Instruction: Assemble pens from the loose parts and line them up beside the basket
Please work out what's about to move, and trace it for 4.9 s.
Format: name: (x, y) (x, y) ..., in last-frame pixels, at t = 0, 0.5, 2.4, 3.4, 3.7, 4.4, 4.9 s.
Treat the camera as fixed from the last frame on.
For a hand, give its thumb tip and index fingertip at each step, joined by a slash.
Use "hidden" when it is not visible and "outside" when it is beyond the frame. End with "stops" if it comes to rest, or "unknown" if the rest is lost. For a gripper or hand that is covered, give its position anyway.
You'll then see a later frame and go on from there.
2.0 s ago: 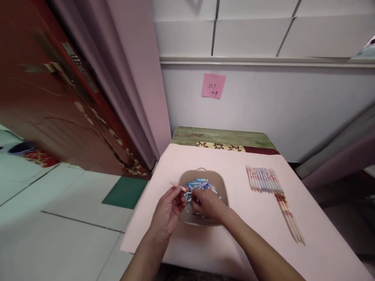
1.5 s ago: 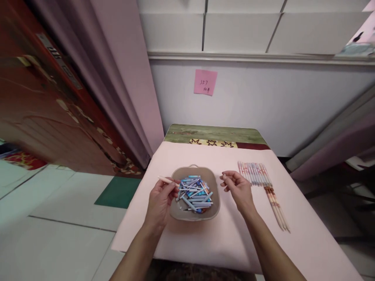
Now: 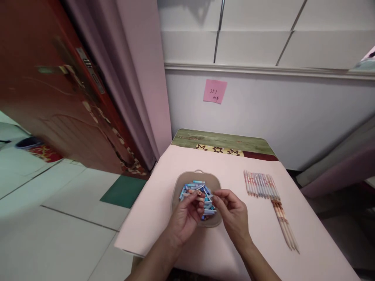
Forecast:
pale peach pen barrel: (189, 195) (185, 202) (175, 197) (181, 198) hidden hidden hidden
orange patterned pen top: (199, 194) (193, 197) (172, 191) (177, 192) (190, 192) (194, 194) (190, 194)
left hand: (198, 192)/(199, 193) (196, 200)/(195, 199) (174, 191)/(174, 191) (180, 193)/(179, 193) (192, 192)/(191, 192) (196, 192)/(198, 193) (191, 193)/(192, 194)
right hand: (214, 197)/(214, 195) (200, 203)/(199, 199) (196, 197)/(199, 196) (197, 192)/(198, 194) (201, 192)/(202, 193) (205, 195)/(207, 195) (206, 194)/(206, 195)

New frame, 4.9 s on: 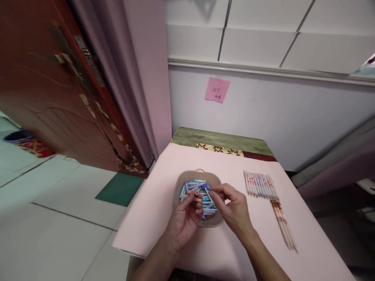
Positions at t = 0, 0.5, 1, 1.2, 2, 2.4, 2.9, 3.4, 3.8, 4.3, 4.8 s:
pale peach pen barrel: hidden hidden hidden hidden hidden hidden hidden (186, 196) (185, 195) (186, 198) (209, 195)
orange patterned pen top: (193, 193) (190, 199) (177, 190) (176, 189) (188, 190) (185, 189) (185, 188) (190, 191) (190, 188) (194, 190) (187, 190)
white pen refill: hidden hidden hidden hidden (213, 192) (211, 201) (212, 201) (210, 204) (201, 198) (200, 199) (197, 195)
left hand: (194, 192)/(195, 193) (194, 196)/(194, 197) (180, 190)/(179, 191) (178, 189)/(180, 188) (188, 189)/(191, 189) (186, 188)/(189, 188) (187, 188)/(187, 188) (191, 192)/(192, 191) (190, 190)/(192, 191) (194, 191)/(197, 190) (190, 191)/(191, 189)
right hand: (210, 193)/(209, 195) (209, 191)/(210, 194) (209, 193)/(209, 196) (209, 192)/(208, 195) (209, 195)/(207, 193) (211, 202)/(208, 202) (213, 203)/(208, 200) (204, 203)/(202, 201) (200, 204)/(202, 199) (196, 200)/(195, 197) (210, 196)/(212, 194)

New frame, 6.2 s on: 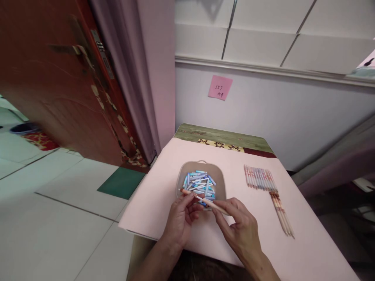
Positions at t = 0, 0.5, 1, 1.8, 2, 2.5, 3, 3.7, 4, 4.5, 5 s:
pale peach pen barrel: (216, 207) (217, 214) (227, 211) (222, 211) (222, 212) (215, 212) (210, 220) (218, 214) (232, 205) (238, 204) (239, 204)
orange patterned pen top: (189, 194) (195, 200) (204, 196) (201, 193) (199, 193) (200, 195) (197, 200) (209, 198) (225, 187) (231, 186) (232, 186)
left hand: (196, 193)/(197, 193) (203, 202)/(202, 201) (213, 200)/(210, 196) (211, 199)/(209, 196) (211, 200)/(209, 197) (210, 203)/(211, 201) (205, 207)/(204, 206) (216, 206)/(214, 202) (195, 181)/(196, 180) (208, 199)/(213, 201) (212, 200)/(213, 205)
right hand: (218, 211)/(214, 204) (221, 218)/(217, 210) (227, 214)/(227, 213) (225, 217)/(225, 213) (226, 218)/(225, 216) (219, 219)/(220, 222) (207, 227)/(207, 222) (219, 219)/(216, 225) (234, 209)/(230, 216) (240, 209)/(236, 216) (242, 208)/(237, 214)

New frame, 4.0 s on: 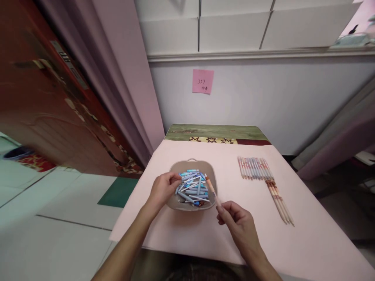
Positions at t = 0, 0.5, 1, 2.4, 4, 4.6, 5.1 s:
pale peach pen barrel: (219, 203) (224, 202) (228, 202) (201, 212) (273, 200) stops
orange patterned pen top: (210, 185) (216, 184) (216, 183) (195, 194) (266, 186) stops
left hand: (181, 182)/(182, 182) (198, 199)/(203, 201) (201, 200)/(203, 205) (186, 182)/(184, 180) unknown
right hand: (219, 208)/(218, 215) (225, 207)/(223, 214) (226, 206)/(224, 212) (206, 218)/(207, 225) (275, 204)/(276, 209) (281, 199)/(282, 202) (288, 206)/(288, 209)

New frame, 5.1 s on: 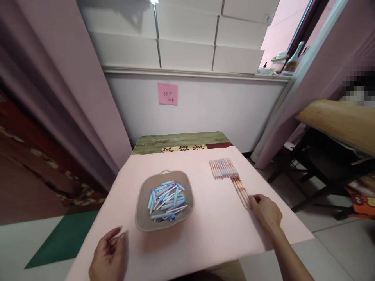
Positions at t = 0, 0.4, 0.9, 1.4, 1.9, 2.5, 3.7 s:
beige plastic basket: (165, 200) (165, 200) (165, 200) (165, 200) (165, 200) (165, 200) (166, 188)
left hand: (125, 234)/(119, 229) (126, 234)/(119, 229) (126, 234)/(120, 230) (125, 236)/(120, 231) (122, 230)/(119, 227) (130, 210)/(128, 209) (140, 194)/(138, 192)
right hand: (252, 196)/(252, 199) (248, 194)/(252, 193) (244, 196)/(249, 189) (242, 195)/(249, 189) (223, 194)/(226, 193) (195, 195)/(194, 195) (190, 185)/(191, 182)

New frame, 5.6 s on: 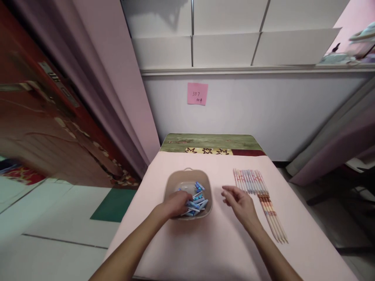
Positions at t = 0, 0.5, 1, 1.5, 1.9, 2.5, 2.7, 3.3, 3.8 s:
beige plastic basket: (188, 194) (188, 194) (188, 194) (188, 194) (188, 194) (186, 204) (186, 205) (183, 205) (186, 209)
right hand: (224, 191)/(222, 188) (207, 183)/(203, 181) (238, 195)/(235, 194) (236, 199)/(233, 198) (231, 200)/(228, 200) (213, 206)/(212, 203) (196, 203)/(194, 200) (192, 211)/(193, 211) (194, 216)/(193, 211)

